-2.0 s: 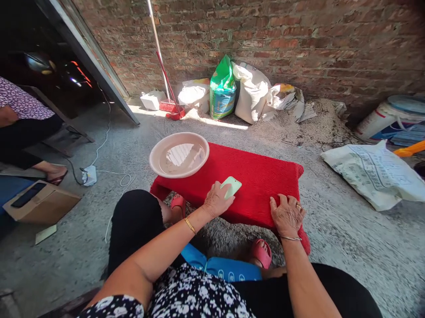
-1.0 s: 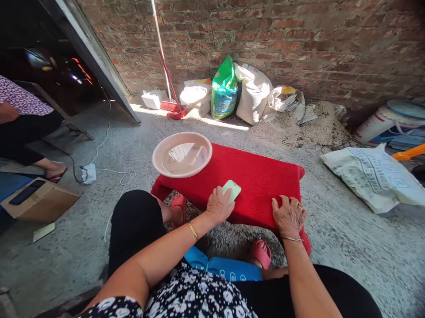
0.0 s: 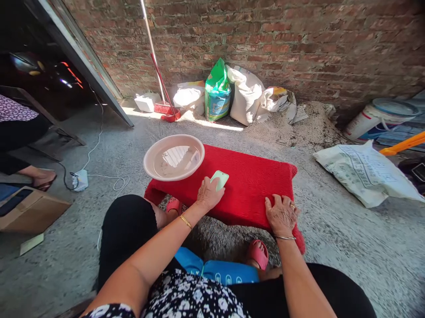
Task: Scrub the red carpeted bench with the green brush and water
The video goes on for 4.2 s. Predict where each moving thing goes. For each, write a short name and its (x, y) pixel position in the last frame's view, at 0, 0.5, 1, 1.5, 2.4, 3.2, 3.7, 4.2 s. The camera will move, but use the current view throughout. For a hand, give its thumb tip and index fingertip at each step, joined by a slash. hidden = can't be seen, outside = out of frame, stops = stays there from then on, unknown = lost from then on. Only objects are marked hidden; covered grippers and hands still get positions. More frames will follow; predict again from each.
light green scrub brush: (218, 182) (242, 189) (249, 194) (224, 193) (217, 180) (214, 182) (216, 177) (235, 179)
left hand: (224, 190)/(220, 181) (245, 199)/(242, 187) (250, 204)/(247, 190) (226, 204)/(223, 192) (219, 186)/(215, 178) (191, 194)/(197, 188) (193, 196)/(199, 193) (193, 196)/(199, 196)
right hand: (268, 199)/(274, 196) (268, 199)/(274, 196) (268, 199)/(274, 196) (268, 199)/(274, 196) (268, 199)/(275, 197) (211, 185)/(221, 180) (208, 181)/(217, 175) (224, 183)/(237, 179)

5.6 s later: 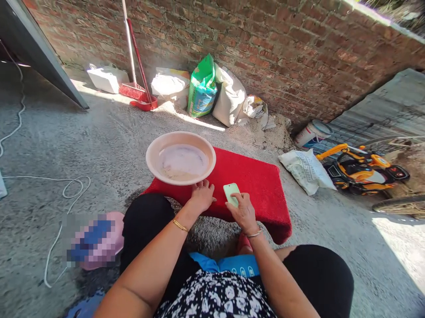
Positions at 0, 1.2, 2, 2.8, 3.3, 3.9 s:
light green scrub brush: (232, 195) (256, 190) (288, 213) (245, 185) (238, 178) (248, 179)
left hand: (214, 198)/(212, 186) (216, 194)/(212, 186) (218, 197)/(216, 185) (219, 199)/(217, 186) (228, 204)/(223, 186) (228, 201)/(222, 184)
right hand: (231, 202)/(234, 195) (252, 196)/(255, 192) (278, 215)/(283, 211) (243, 191)/(245, 187) (235, 184)/(239, 180) (243, 183)/(248, 180)

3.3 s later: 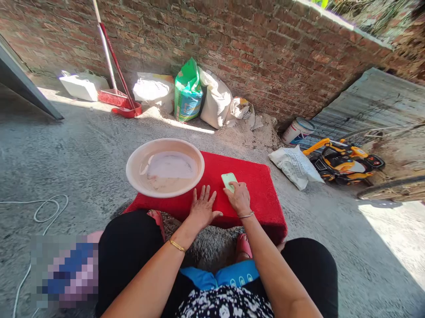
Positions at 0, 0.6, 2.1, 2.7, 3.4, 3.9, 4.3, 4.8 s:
light green scrub brush: (230, 183) (239, 182) (253, 190) (208, 178) (224, 186) (224, 191) (240, 190) (229, 190)
left hand: (221, 212)/(215, 192) (220, 208)/(214, 190) (222, 207)/(215, 192) (213, 205)/(211, 210) (224, 215)/(222, 220) (230, 219)/(229, 221) (226, 212)/(224, 215) (221, 199)/(218, 190)
right hand: (227, 189)/(230, 184) (235, 188)/(240, 183) (246, 195)/(251, 190) (202, 183)/(208, 180) (226, 189)/(225, 187) (227, 194)/(227, 193) (242, 195)/(242, 193) (258, 189)/(260, 185)

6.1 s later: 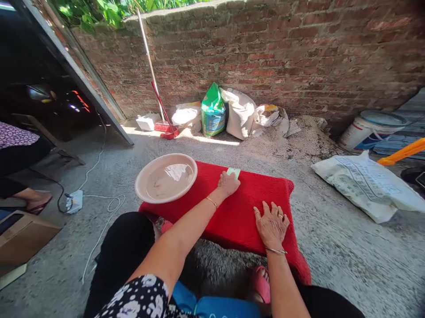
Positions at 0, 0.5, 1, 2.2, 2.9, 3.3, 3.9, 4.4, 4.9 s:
light green scrub brush: (232, 176) (236, 175) (230, 181) (234, 192) (239, 198) (211, 193) (211, 196) (214, 197) (230, 203)
left hand: (235, 180)/(231, 176) (239, 181)/(235, 175) (235, 189)/(230, 181) (237, 201)/(233, 190) (241, 208)/(238, 195) (218, 201)/(214, 191) (217, 205)/(213, 194) (219, 207)/(216, 196) (232, 216)/(229, 202)

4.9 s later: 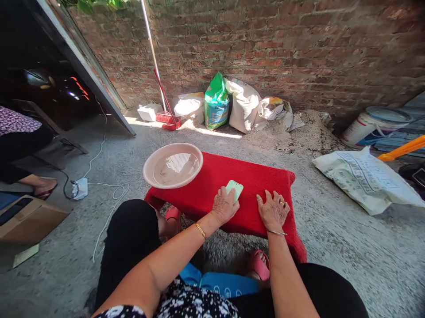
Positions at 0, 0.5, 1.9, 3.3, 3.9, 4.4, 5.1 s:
light green scrub brush: (233, 191) (239, 200) (238, 162) (245, 167) (238, 170) (240, 187) (222, 189)
left hand: (235, 202)/(232, 190) (241, 209)/(241, 197) (244, 168)/(240, 165) (251, 175)/(246, 169) (244, 178)/(240, 171) (240, 180)/(245, 185) (225, 201)/(225, 188)
right hand: (259, 196)/(266, 191) (259, 196)/(266, 191) (261, 196)/(266, 191) (261, 197)/(267, 191) (262, 196)/(266, 191) (263, 196)/(266, 192) (234, 199)/(235, 196)

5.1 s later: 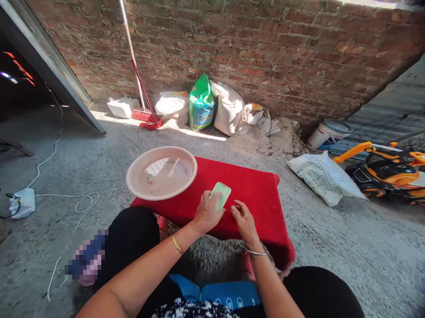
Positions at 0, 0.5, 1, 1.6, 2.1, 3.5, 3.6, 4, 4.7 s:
light green scrub brush: (219, 196) (233, 213) (231, 206) (229, 198) (260, 206) (258, 239) (265, 240) (275, 245) (298, 252)
left hand: (223, 209)/(222, 194) (231, 233)/(242, 224) (226, 230)/(235, 217) (213, 204)/(213, 193) stops
right hand: (233, 207)/(233, 202) (232, 216)/(232, 206) unknown

